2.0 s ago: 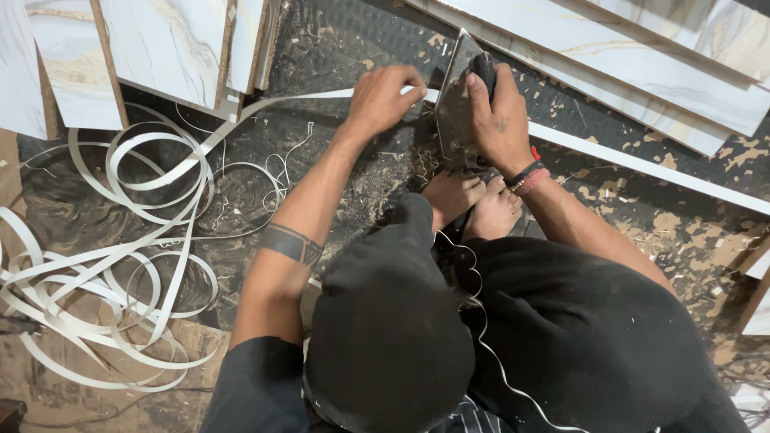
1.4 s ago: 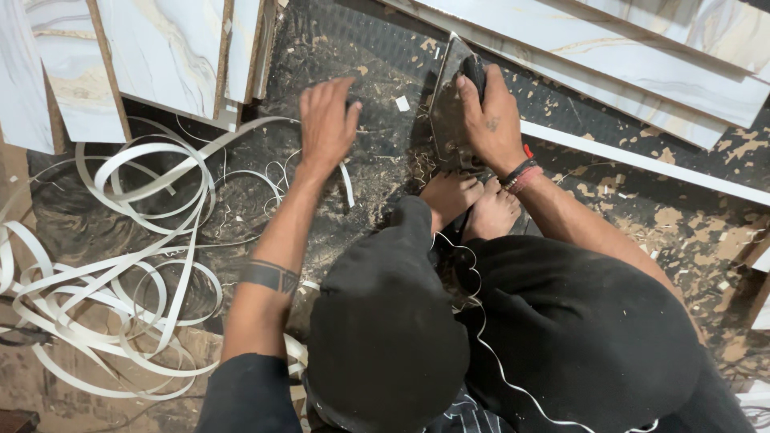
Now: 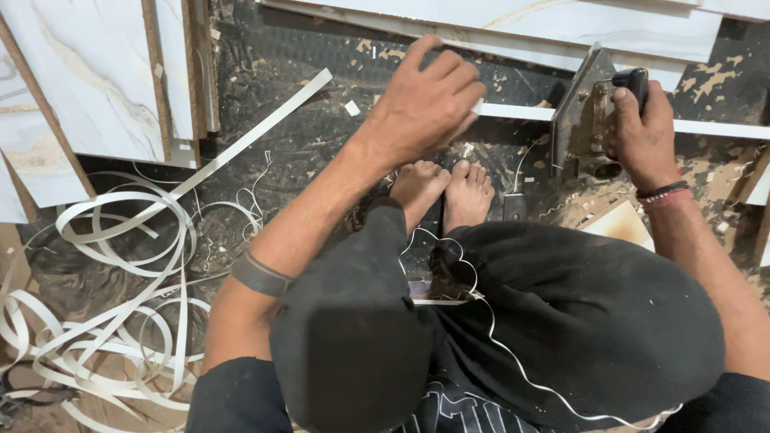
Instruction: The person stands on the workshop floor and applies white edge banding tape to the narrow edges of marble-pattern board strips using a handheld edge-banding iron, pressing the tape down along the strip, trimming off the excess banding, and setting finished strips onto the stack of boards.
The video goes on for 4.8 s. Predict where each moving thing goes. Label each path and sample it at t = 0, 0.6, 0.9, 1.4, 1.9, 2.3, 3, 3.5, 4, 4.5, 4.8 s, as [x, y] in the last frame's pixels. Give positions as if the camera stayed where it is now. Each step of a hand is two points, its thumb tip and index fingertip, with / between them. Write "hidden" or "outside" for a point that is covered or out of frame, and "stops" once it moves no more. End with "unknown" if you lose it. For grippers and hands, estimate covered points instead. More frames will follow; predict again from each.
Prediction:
metal iron with black handle: [592, 114] [476, 106] [452, 95] [654, 114] [653, 238] [663, 217] stops
marble-pattern board strip: [674, 125] [594, 118] [592, 116] [584, 117] [593, 118] [597, 116] [596, 114] [579, 114] [588, 112] [584, 114] [590, 112]
left hand: [467, 116]/[468, 95] [378, 107]/[377, 94] [378, 108]/[378, 94] [377, 108]/[376, 94] [383, 99]/[379, 91] [382, 92]/[384, 90] [367, 82]/[361, 56] [447, 125]/[460, 60] [417, 87]/[405, 49] [420, 63]/[407, 56] [429, 65]/[411, 67]
right hand: [618, 92]/[625, 99] [482, 84]/[491, 76] [438, 83]/[452, 71] [658, 95]/[667, 95] [662, 219]/[661, 228] [658, 74]/[654, 88] [494, 56]/[498, 71] [507, 63]/[510, 80] [450, 57]/[461, 80] [623, 54]/[618, 86] [513, 83]/[528, 68]

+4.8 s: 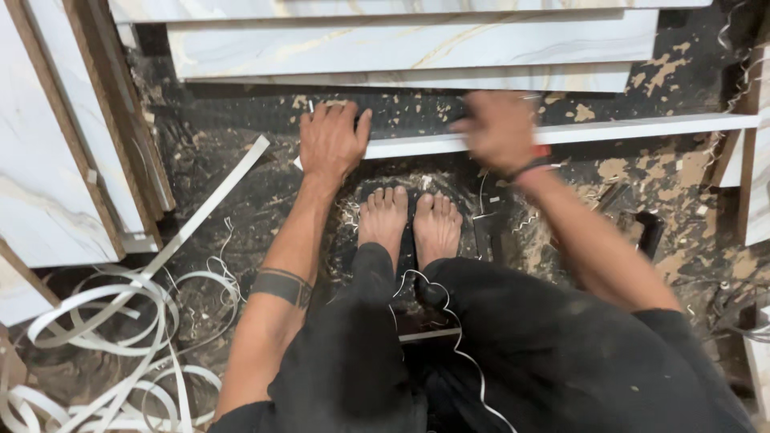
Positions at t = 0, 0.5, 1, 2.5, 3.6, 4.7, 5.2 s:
long white edge banding tape: [108, 331] [108, 331] [108, 331] [108, 333] [102, 366] [196, 297] [222, 303]
marble-pattern board strip: [535, 136] [543, 135] [526, 146] [464, 112] stops
marble-pattern board strip: [409, 7] [409, 7] [409, 7] outside [382, 172] [410, 163] [426, 160]
left hand: [367, 112]/[351, 114] [362, 120]/[348, 124] [381, 180]/[370, 137] [312, 171]/[308, 160] [396, 193]/[395, 176] [345, 163]/[362, 129] [526, 158]/[546, 146]
right hand: [451, 120]/[465, 101] [475, 159]/[486, 100] [571, 146]/[565, 130] [503, 52]/outside [464, 173]/[475, 139] [596, 157]/[604, 144] [579, 157]/[586, 143]

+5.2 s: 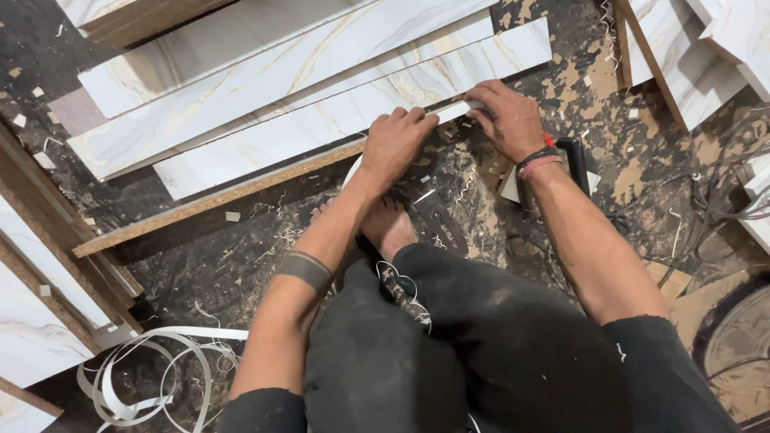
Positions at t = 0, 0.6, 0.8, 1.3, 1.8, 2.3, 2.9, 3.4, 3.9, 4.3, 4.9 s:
metal iron with black handle: [563, 174] [548, 173] [548, 171] [490, 109] [446, 112] [362, 138] [411, 120] [443, 111] [294, 167] [295, 167] [467, 100]
long white edge banding tape: [150, 361] [157, 365] [154, 366] [145, 374] [141, 385] [129, 391] [122, 402] [120, 402] [118, 412] [111, 410] [116, 404]
marble-pattern board strip: [295, 170] [279, 176] [275, 179] [273, 178] [271, 179] [280, 176] [276, 177] [267, 180] [279, 177] [277, 177] [273, 179]
left hand: [421, 132]/[434, 114] [422, 129]/[427, 127] [422, 126]/[428, 124] [421, 130]/[427, 122] [393, 141]/[394, 138] [326, 168]/[321, 156] [308, 173]/[302, 161] [308, 174]/[303, 162] [268, 189]/[260, 177] [257, 192]/[249, 179] [258, 193]/[252, 179]
right hand: [468, 112]/[468, 97] [573, 147]/[585, 140] [559, 151]/[558, 155] [512, 80]/[524, 86] [456, 84]/[478, 85] [352, 109]/[372, 105] [415, 97]/[424, 85] [457, 82]/[471, 76] [287, 149]/[306, 133] [287, 154]/[301, 134] [480, 75]/[495, 68]

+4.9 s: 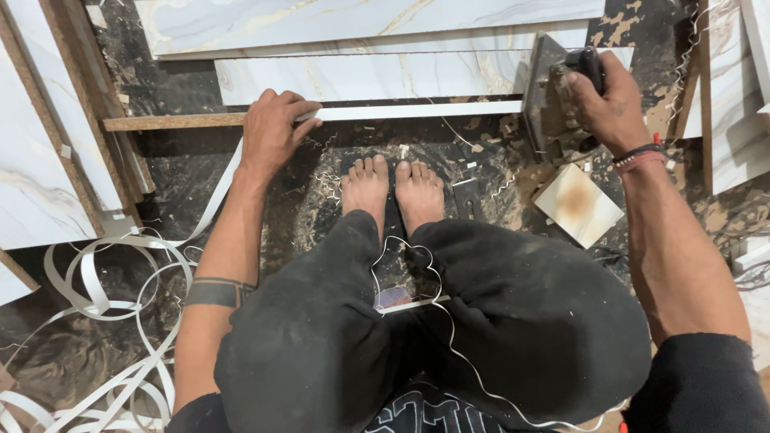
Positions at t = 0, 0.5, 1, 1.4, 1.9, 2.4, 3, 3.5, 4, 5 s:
metal iron with black handle: [556, 96] [367, 112] [369, 112] [543, 98] [514, 95] [366, 96] [550, 97] [593, 194] [592, 171] [592, 171]
long white edge banding tape: [120, 289] [107, 303] [107, 298] [110, 285] [111, 287] [118, 273] [119, 276] [127, 267] [111, 280] [125, 261]
marble-pattern board strip: [337, 114] [339, 114] [340, 114] [333, 115] [330, 116] [335, 114] [339, 115] [334, 115] [353, 113] [349, 110]
left hand: [318, 123]/[317, 108] [315, 124]/[310, 104] [295, 124]/[290, 105] stops
right hand: [572, 77]/[585, 76] [367, 115]/[371, 88] [372, 111]/[381, 85] [555, 81]/[566, 78] [524, 75]/[534, 71] [337, 102]/[349, 80] [547, 91]/[554, 90] [590, 185]/[590, 189] [310, 94]/[334, 100] [410, 73]/[414, 71]

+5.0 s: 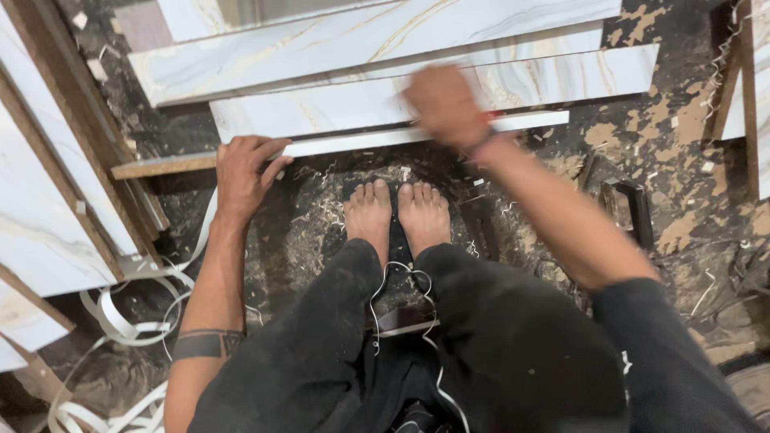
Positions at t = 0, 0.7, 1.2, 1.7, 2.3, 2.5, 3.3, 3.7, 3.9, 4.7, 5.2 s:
marble-pattern board strip: [343, 144] [343, 146] [340, 164] [339, 161] [343, 150] [338, 151] [322, 151] stops
left hand: [289, 160]/[286, 143] [300, 164]/[288, 144] [371, 117]/[365, 98] [387, 151]/[377, 133] [380, 123]/[373, 119] [373, 124]/[360, 121] stops
right hand: [402, 104]/[406, 101] [505, 99]/[517, 106] [386, 137]/[399, 128] [430, 177]/[411, 145] [392, 111]/[417, 128] [470, 105]/[488, 122] [577, 126]/[569, 131] [570, 137]/[574, 140] [567, 139]/[577, 143] [527, 156]/[522, 165] [384, 108]/[405, 117]

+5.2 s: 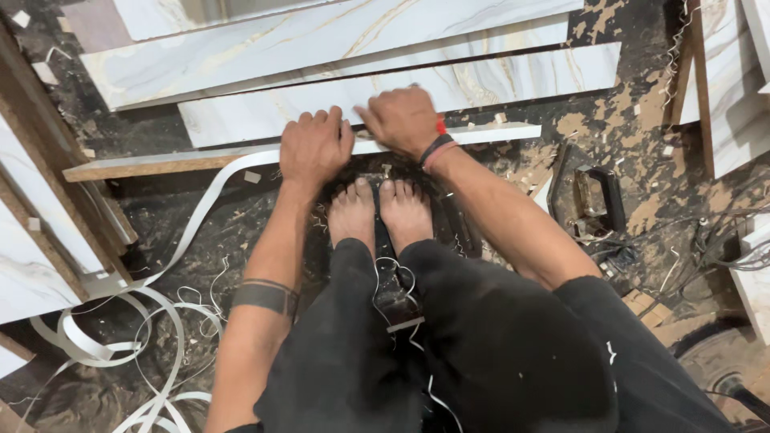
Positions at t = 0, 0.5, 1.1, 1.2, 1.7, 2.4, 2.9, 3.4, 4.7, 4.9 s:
metal iron with black handle: [586, 196] [586, 196] [586, 196] [586, 196] [586, 196] [586, 196] [583, 202] [577, 206] [388, 156] [421, 149]
long white edge banding tape: [126, 331] [124, 328] [97, 362] [95, 359] [118, 350] [134, 347] [142, 346] [129, 347] [122, 356] [122, 354]
marble-pattern board strip: [303, 150] [312, 151] [351, 143] [403, 135] [493, 131] [494, 130] [496, 136] [485, 131] [480, 132] [494, 129]
left hand: [348, 122]/[337, 121] [348, 124]/[337, 127] [316, 156]/[307, 135] [302, 156]/[303, 139] [309, 180]/[308, 166] [378, 162]/[384, 140] [403, 155]/[407, 142] [387, 157]/[382, 145] [291, 173]/[288, 163] [312, 161]/[313, 152]
right hand: [362, 104]/[384, 113] [529, 72]/[529, 101] [421, 134]/[412, 127] [476, 121]/[464, 113] [458, 156]/[463, 127] [438, 155]/[444, 127] [598, 177]/[613, 178] [591, 174]/[591, 183] [396, 122]/[408, 126] [432, 111]/[441, 111]

